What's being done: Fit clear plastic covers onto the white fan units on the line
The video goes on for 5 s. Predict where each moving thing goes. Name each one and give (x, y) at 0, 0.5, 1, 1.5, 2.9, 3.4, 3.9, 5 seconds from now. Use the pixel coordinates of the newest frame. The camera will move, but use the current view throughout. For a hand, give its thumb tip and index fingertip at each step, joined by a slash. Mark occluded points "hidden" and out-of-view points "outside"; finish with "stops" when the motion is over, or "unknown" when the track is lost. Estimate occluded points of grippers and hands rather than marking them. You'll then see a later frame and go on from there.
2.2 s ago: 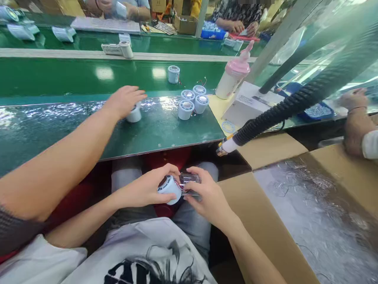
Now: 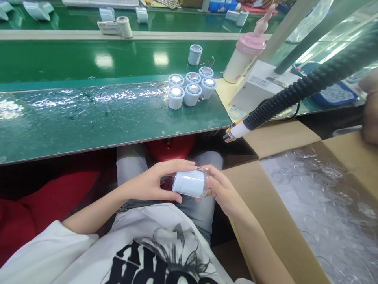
white cylindrical fan unit: (188, 183) (189, 185) (187, 180) (188, 181) (161, 45) stops
clear plastic cover: (196, 184) (195, 186) (193, 181) (192, 182) (161, 47) stops
white cylindrical fan unit: (175, 97) (175, 97) (175, 97) (175, 97) (173, 85) (178, 168) (185, 164) (192, 174)
clear plastic cover: hidden hidden hidden hidden hidden (203, 163) (199, 173) (200, 177)
left hand: (181, 202)/(197, 168) (180, 204)/(198, 169) (184, 195)/(193, 166) (182, 196)/(193, 160) (182, 94)/(170, 95) (187, 151)/(187, 163) (191, 177)/(194, 154) (187, 193)/(201, 159)
right hand: (204, 175)/(198, 173) (202, 165)/(191, 185) (200, 176)/(196, 173) (198, 196)/(196, 173) unknown

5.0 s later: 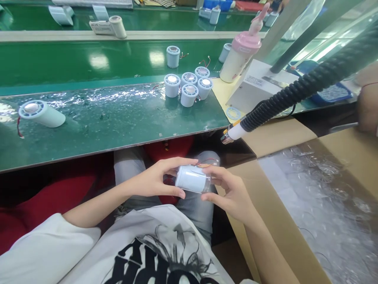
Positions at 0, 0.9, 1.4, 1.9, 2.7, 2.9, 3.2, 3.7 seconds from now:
white cylindrical fan unit: (191, 179) (191, 179) (218, 146) (205, 169) (201, 188) (200, 189) stops
clear plastic cover: (199, 181) (198, 180) (219, 149) (219, 176) (210, 190) (207, 190) (206, 191) (204, 190)
left hand: (186, 198)/(199, 162) (183, 196)/(197, 161) (214, 142)/(214, 130) (196, 185)/(211, 153) (187, 205)/(209, 174) (187, 205)/(208, 175) stops
right hand: (200, 196)/(201, 172) (206, 182)/(202, 169) (220, 156)/(219, 151) (204, 187)/(211, 169) (213, 196)/(210, 177) (213, 189)/(209, 178) (216, 179)/(207, 183) (208, 169)/(194, 196)

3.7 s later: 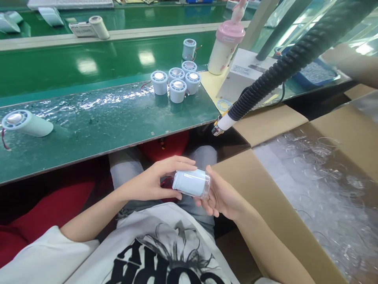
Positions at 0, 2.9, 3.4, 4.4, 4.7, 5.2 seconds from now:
white cylindrical fan unit: (190, 183) (198, 41) stops
clear plastic cover: (196, 184) (198, 44) stops
white cylindrical fan unit: (159, 82) (145, 98) (172, 175) (185, 169) (185, 173) (186, 177)
clear plastic cover: hidden hidden (197, 161) (198, 171) (199, 175) (195, 178)
left hand: (181, 200)/(197, 170) (152, 97)/(147, 96) (186, 160)/(185, 169) (186, 180)/(191, 155) (183, 189)/(193, 156) (183, 196)/(196, 161)
right hand: (202, 163)/(189, 191) (283, 170)/(281, 172) (195, 170)/(184, 156) (195, 186)/(192, 168) (197, 188)/(195, 161) (199, 187)/(199, 164)

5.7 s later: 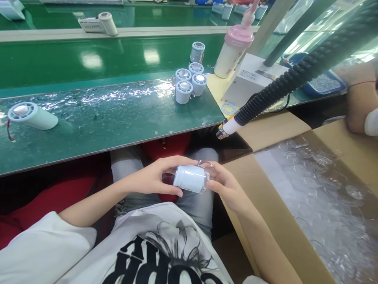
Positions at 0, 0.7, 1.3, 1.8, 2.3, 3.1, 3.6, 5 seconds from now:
white cylindrical fan unit: (190, 178) (192, 175) (36, 138) outside stops
clear plastic cover: (196, 180) (198, 177) (40, 137) (1, 132) stops
white cylindrical fan unit: (183, 92) (183, 92) (183, 92) (183, 92) (171, 92) (185, 168) (187, 170) (187, 181)
clear plastic cover: hidden hidden (243, 175) (238, 160) (229, 174) (203, 171) (200, 176) (191, 184)
left hand: (184, 197)/(200, 164) (186, 191)/(197, 159) (71, 145)/(54, 135) (139, 88)/(130, 89) (172, 96)/(171, 95) (189, 186)/(194, 160) (189, 183)/(195, 159) (181, 200)/(198, 165)
right hand: (204, 179)/(201, 169) (206, 167)/(199, 172) (249, 172)/(237, 170) (243, 164)/(227, 161) (223, 179)/(212, 167) (201, 165)/(201, 180) (198, 184)/(196, 172) (202, 180)/(199, 170)

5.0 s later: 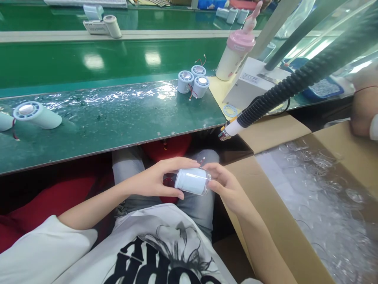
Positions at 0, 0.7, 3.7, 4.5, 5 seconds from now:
white cylindrical fan unit: (191, 181) (189, 182) (177, 44) stops
clear plastic cover: (198, 182) (196, 183) (177, 46) stops
white cylindrical fan unit: (185, 81) (185, 81) (174, 110) (184, 167) (190, 169)
left hand: (184, 200)/(201, 166) (181, 201)/(199, 166) (182, 101)/(176, 112) (191, 185)/(194, 156) (191, 180)/(195, 157)
right hand: (205, 181)/(202, 171) (205, 164)/(195, 179) unknown

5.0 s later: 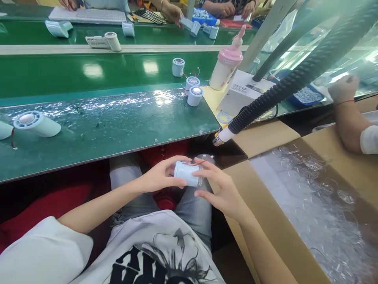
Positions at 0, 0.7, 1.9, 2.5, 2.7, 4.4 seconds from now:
white cylindrical fan unit: (187, 174) (187, 182) (186, 186) (186, 181) (189, 181) (171, 55)
clear plastic cover: (199, 177) (197, 184) (193, 187) (192, 182) (193, 182) (171, 58)
left hand: (188, 185)/(192, 162) (183, 203)/(196, 168) (179, 205)/(197, 172) (183, 195)/(192, 169) (183, 199)/(195, 166) (202, 92)/(195, 94)
right hand: (195, 189)/(193, 176) (198, 197)/(198, 174) (202, 170)/(194, 186) (205, 190)/(195, 166) (197, 198)/(194, 174) (354, 195)/(318, 190)

